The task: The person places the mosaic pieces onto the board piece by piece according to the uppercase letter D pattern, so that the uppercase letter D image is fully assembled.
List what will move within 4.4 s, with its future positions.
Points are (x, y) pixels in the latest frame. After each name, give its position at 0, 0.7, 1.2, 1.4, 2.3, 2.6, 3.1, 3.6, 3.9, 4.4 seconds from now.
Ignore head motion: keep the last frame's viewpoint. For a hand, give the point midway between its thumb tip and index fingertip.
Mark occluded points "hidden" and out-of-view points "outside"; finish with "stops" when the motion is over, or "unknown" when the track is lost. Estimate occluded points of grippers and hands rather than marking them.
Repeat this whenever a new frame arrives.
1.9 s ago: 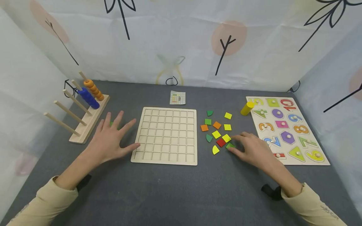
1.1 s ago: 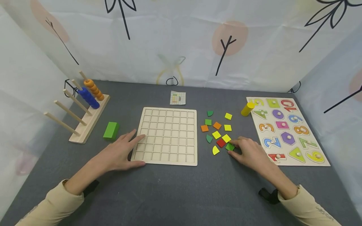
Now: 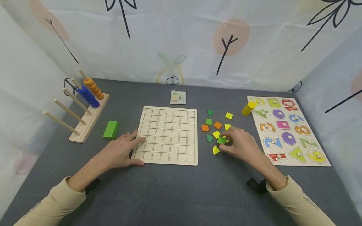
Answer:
green square mosaic tile: (222, 141) (197, 127) (176, 121) (168, 119) (155, 117) stops
right hand: (220, 143) (195, 128) (173, 122) (165, 120) (152, 118) (151, 118) (152, 119) (154, 119) (162, 116) (185, 114)

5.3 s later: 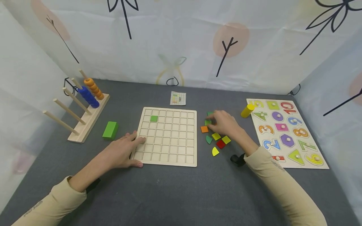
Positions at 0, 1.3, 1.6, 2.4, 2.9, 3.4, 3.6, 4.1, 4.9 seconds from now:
green square mosaic tile: (208, 123) (208, 123) (208, 123) (203, 119) (193, 119) (180, 117) (175, 117) (167, 118) (161, 119)
right hand: (206, 123) (206, 123) (207, 124) (201, 120) (191, 119) (178, 118) (172, 117) (164, 119) (159, 119)

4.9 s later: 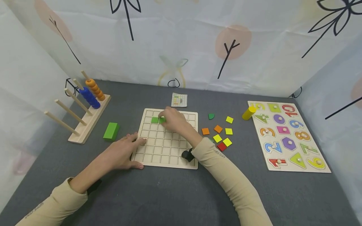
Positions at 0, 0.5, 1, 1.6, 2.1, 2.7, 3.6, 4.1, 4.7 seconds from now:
right hand: (160, 120) (159, 121) (158, 121) (170, 115) (193, 112) (218, 114) (226, 119) (223, 119) (223, 120)

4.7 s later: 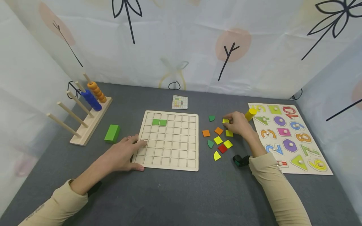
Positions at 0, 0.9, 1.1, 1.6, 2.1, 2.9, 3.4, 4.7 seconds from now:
yellow square mosaic tile: (226, 121) (215, 118) (209, 118) (192, 118) (182, 118) (172, 122) stops
right hand: (223, 121) (212, 119) (207, 118) (188, 118) (177, 119) (168, 122) stops

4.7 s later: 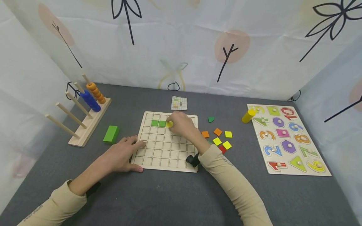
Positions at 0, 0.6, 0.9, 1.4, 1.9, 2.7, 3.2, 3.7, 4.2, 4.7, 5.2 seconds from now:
dark green quarter-circle mosaic tile: (211, 119) (211, 119) (211, 119) (211, 119) (211, 119) (208, 122) (207, 122) (203, 121) (193, 123) (181, 129) (178, 130)
right hand: (167, 126) (181, 119) (192, 117) (205, 118) (208, 120) (204, 123) (204, 123) (198, 122) (188, 125) (178, 130) (175, 131)

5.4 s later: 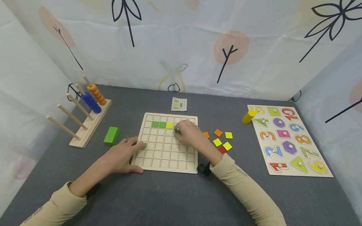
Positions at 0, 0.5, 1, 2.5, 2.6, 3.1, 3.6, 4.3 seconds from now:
right hand: (173, 133) (172, 134) (176, 137) (206, 143) (208, 146) (219, 156) stops

